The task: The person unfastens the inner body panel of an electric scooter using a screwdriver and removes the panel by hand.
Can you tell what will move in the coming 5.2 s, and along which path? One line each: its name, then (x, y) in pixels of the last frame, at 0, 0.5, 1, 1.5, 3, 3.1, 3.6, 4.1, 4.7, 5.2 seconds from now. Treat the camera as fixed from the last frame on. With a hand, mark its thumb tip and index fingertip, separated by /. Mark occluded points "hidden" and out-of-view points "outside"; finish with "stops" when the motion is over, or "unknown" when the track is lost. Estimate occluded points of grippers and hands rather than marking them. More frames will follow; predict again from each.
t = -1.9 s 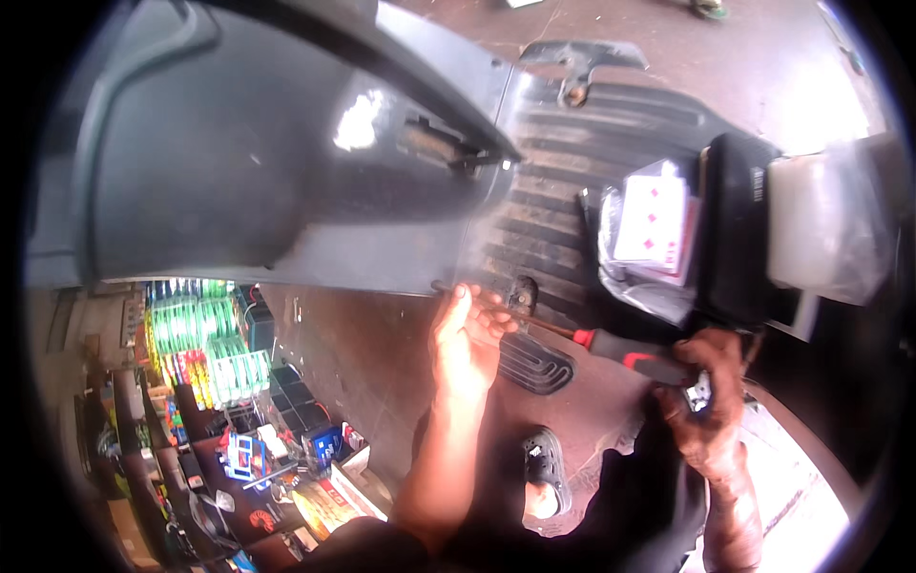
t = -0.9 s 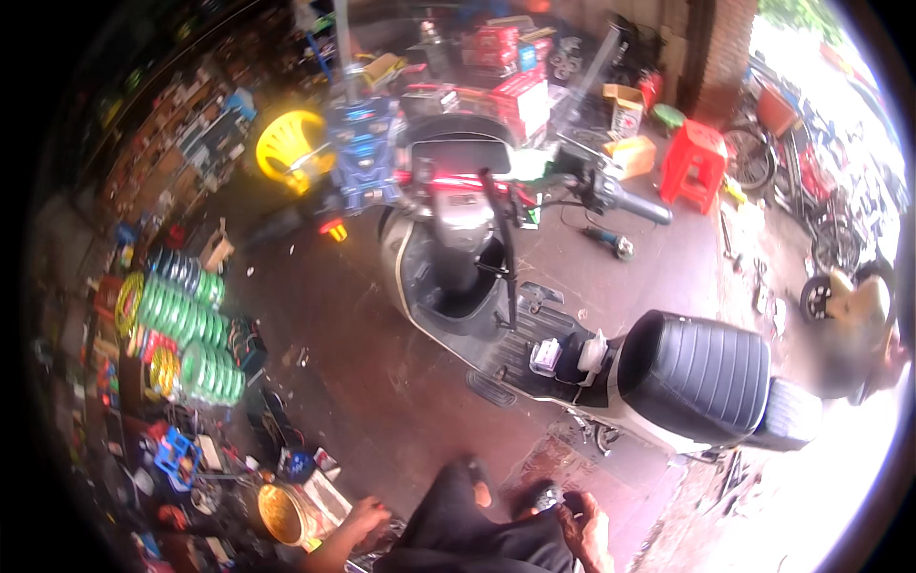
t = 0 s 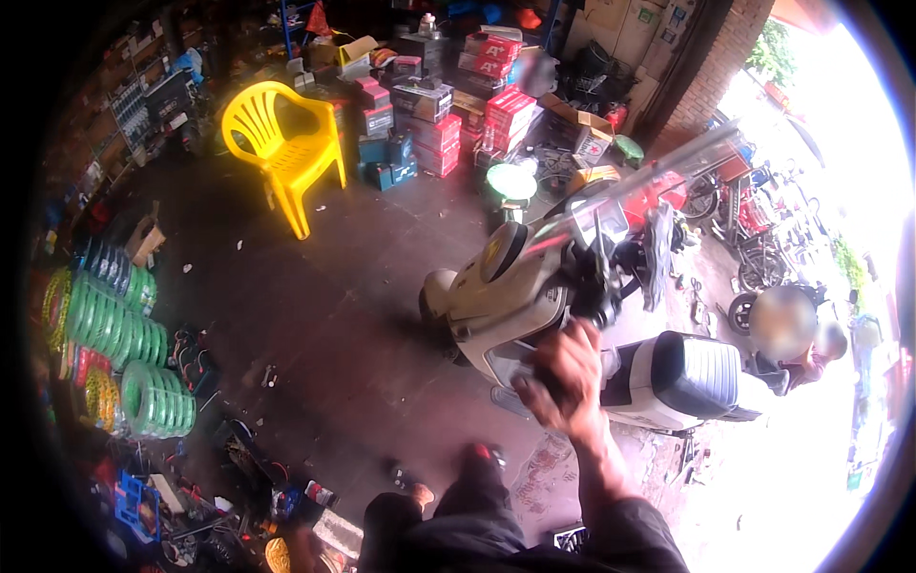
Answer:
long screwdriver with red and grey handle: hidden (308, 377) (272, 285) (308, 227) (552, 170) (556, 178) (607, 229) (640, 243) (641, 274) (622, 281)
left hand: (311, 515)/(306, 515) (315, 392)/(311, 380) (269, 298)/(272, 291) (294, 237)/(301, 231) (539, 164)/(545, 168) (545, 170)/(551, 175) (603, 221)/(606, 228) (647, 234)/(649, 243) (667, 279)/(660, 288) (653, 294)/(642, 303)
right hand: (524, 378)/(533, 362) (634, 469)/(639, 458) (671, 500)/(682, 502) (391, 377)/(398, 383) (602, 182)/(602, 193) (601, 181)/(599, 186) (538, 151)/(533, 158) (489, 136)/(483, 156) (532, 259)/(515, 246) (546, 253)/(516, 232)

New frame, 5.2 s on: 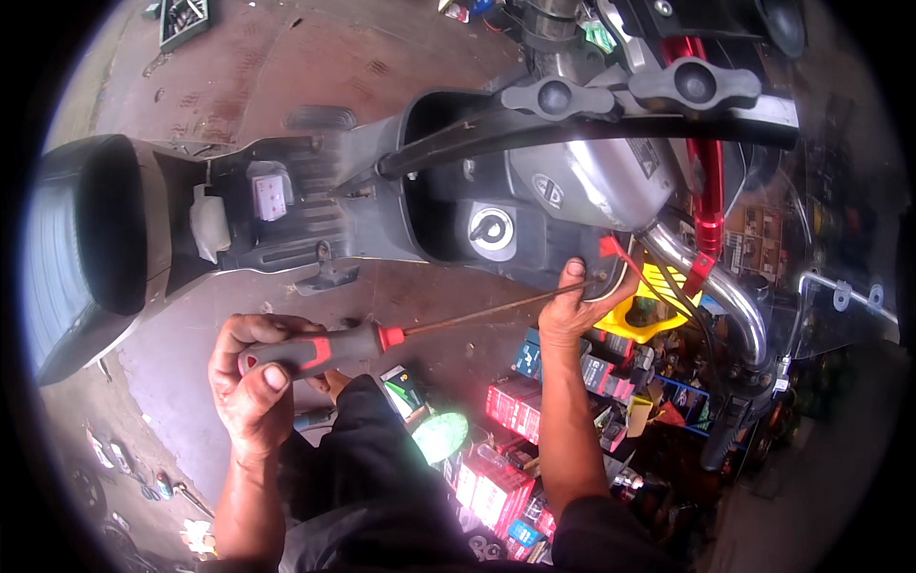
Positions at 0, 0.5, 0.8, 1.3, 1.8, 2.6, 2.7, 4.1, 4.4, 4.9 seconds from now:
long screwdriver with red and grey handle: (392, 337) (398, 322) (395, 330) (405, 342) (415, 318) (368, 268) (374, 265) (386, 300) (392, 299) (403, 304)
left hand: (276, 373)/(278, 334) (285, 349)/(290, 316) (282, 360)/(282, 324) (285, 386)/(275, 348) (319, 402)/(307, 334) (292, 324)/(281, 245) (307, 326)/(289, 238) (236, 300)/(244, 269) (265, 400)/(236, 270) (241, 334)/(234, 246)
right hand: (577, 258)/(632, 250) (587, 256)/(626, 256) (585, 254)/(626, 255) (587, 255)/(629, 257) (587, 258)/(633, 252) (574, 232)/(627, 226) (574, 236)/(627, 231) (363, 298)/(377, 261) (351, 299)/(369, 259) (377, 285)/(397, 238)

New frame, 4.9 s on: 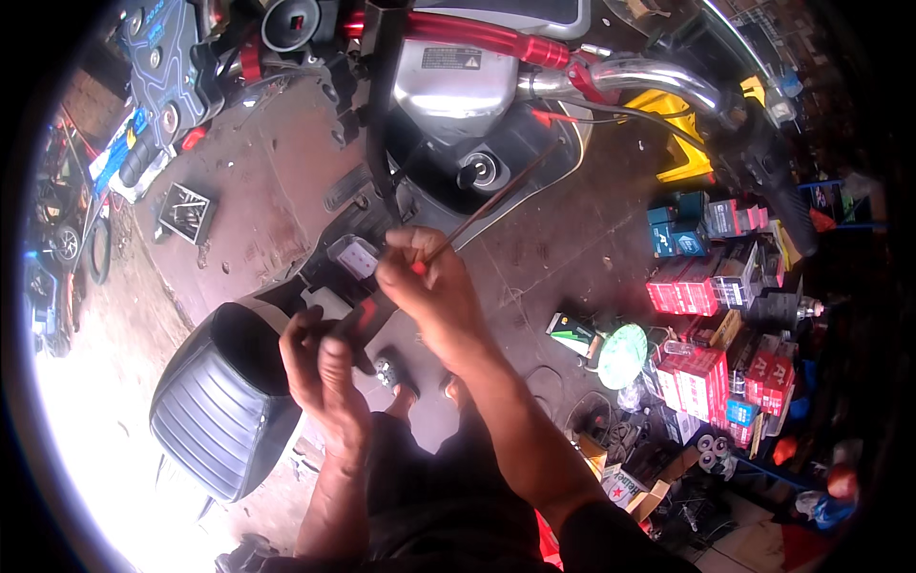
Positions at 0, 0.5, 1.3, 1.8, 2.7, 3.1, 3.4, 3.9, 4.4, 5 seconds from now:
long screwdriver with red and grey handle: (419, 268) (399, 271) (398, 275) (401, 275) (404, 278) (411, 278) (410, 274) (406, 276) (394, 265) (367, 249)
left hand: (330, 339)/(313, 304) (331, 334)/(327, 314) (328, 336)/(324, 321) (331, 350)/(317, 318) (346, 346)/(322, 317) (338, 354)/(325, 323) (351, 360)/(327, 321) (353, 348)/(339, 322) (325, 348)/(305, 310) (279, 321)/(276, 292)
right hand: (386, 268)/(395, 234) (386, 285)/(379, 247) (534, 174)/(514, 168) (552, 151)/(542, 133) (555, 151)/(544, 138) (560, 141)/(547, 136) (571, 139)/(551, 130) (575, 146)/(553, 136) (552, 147)/(540, 141) (542, 150)/(532, 131)

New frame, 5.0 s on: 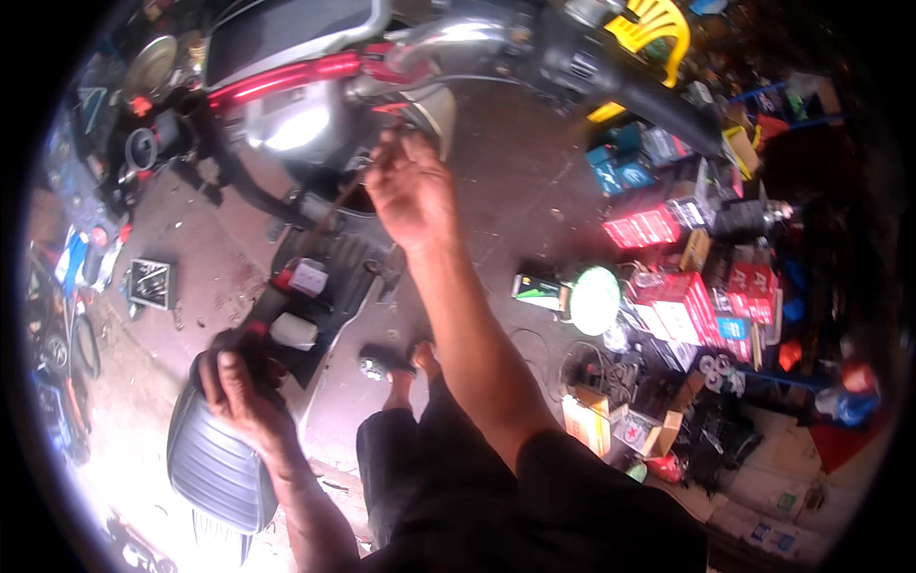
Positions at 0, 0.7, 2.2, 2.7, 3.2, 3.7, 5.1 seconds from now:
long screwdriver with red and grey handle: (286, 275) (292, 340) (370, 302) (360, 266) (366, 255) (372, 252) (378, 257)
left hand: (231, 355)/(226, 332) (282, 373)/(271, 346) (357, 345)/(344, 338) (346, 325)/(315, 304) (351, 302)/(323, 280) (357, 295)/(336, 277) (352, 304)/(334, 299)
right hand: (418, 139)/(405, 125) (453, 161)/(437, 154) (456, 176)/(454, 177) (445, 158)/(464, 154) (446, 150)/(465, 145) (449, 147)/(464, 145) (428, 196)/(426, 194)

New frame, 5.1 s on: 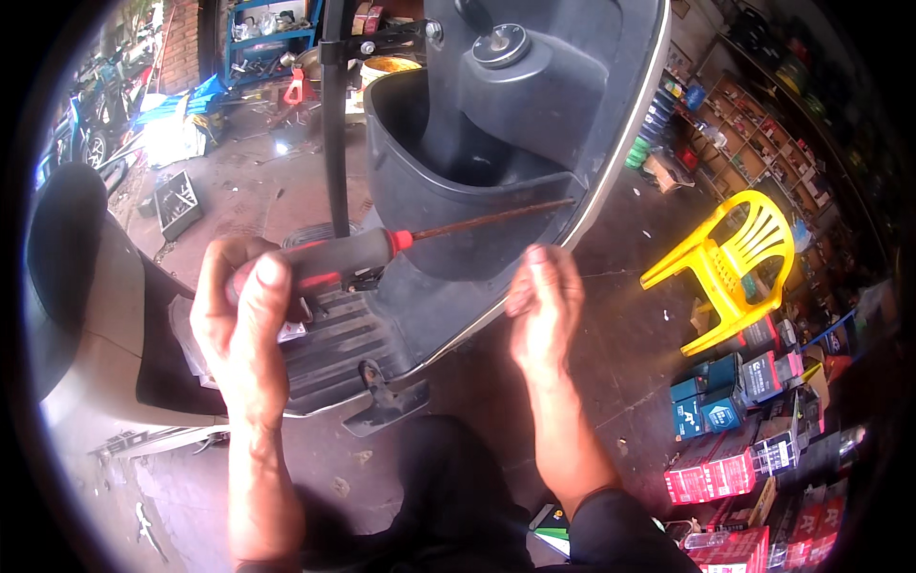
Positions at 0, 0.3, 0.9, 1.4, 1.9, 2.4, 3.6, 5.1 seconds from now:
left hand: (276, 266)/(264, 253) (273, 255)/(276, 269) (303, 287)/(282, 271) (306, 273)/(292, 268) (319, 274)/(298, 260) (301, 277)/(269, 245) (289, 279)/(268, 263) (301, 306)/(242, 237)
right hand: (537, 250)/(529, 255) (397, 266)/(376, 221) (367, 271)/(351, 241) (377, 258)/(355, 231) (372, 259)/(358, 232) (368, 257)/(357, 246) (339, 235)/(349, 273) (347, 239)/(341, 252)

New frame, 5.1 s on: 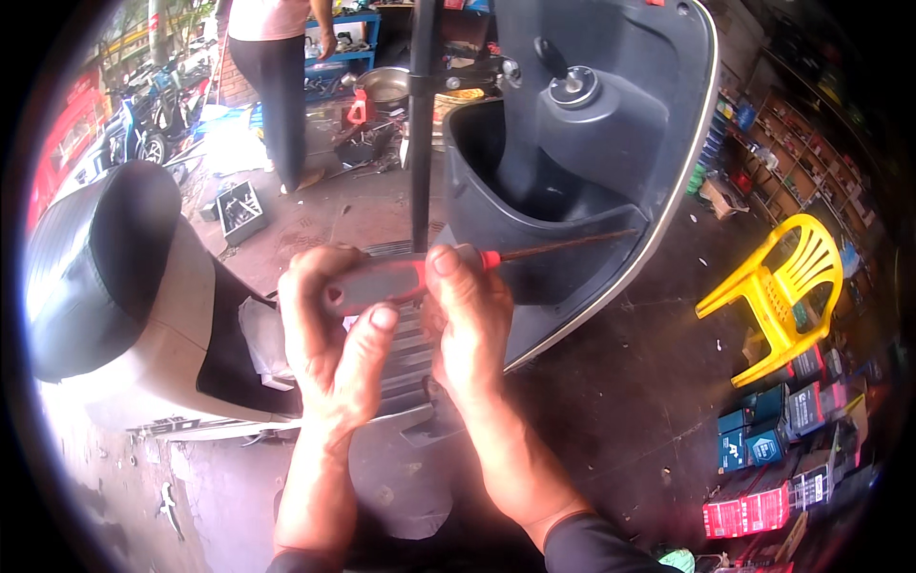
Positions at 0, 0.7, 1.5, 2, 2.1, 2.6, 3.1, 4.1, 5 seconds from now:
long screwdriver with red and grey handle: (490, 259) (488, 269) (489, 259) (475, 255) (471, 256) (474, 262) (476, 262) (483, 265) (488, 273)
left hand: (396, 316)/(336, 250) (402, 299)/(368, 275) (414, 319)/(355, 256) (395, 320)/(319, 245) (377, 307)/(314, 254) (373, 293)/(335, 263) (367, 307)/(322, 258) (413, 306)/(376, 268) (407, 333)/(385, 274)
right hand: (439, 259)/(429, 270) (485, 274)/(444, 256) (463, 262)/(445, 252) (449, 257)/(439, 251) (433, 253)/(433, 263) (438, 248)/(434, 277) (449, 241)/(441, 282) (613, 258)/(649, 235) (617, 263)/(644, 235)

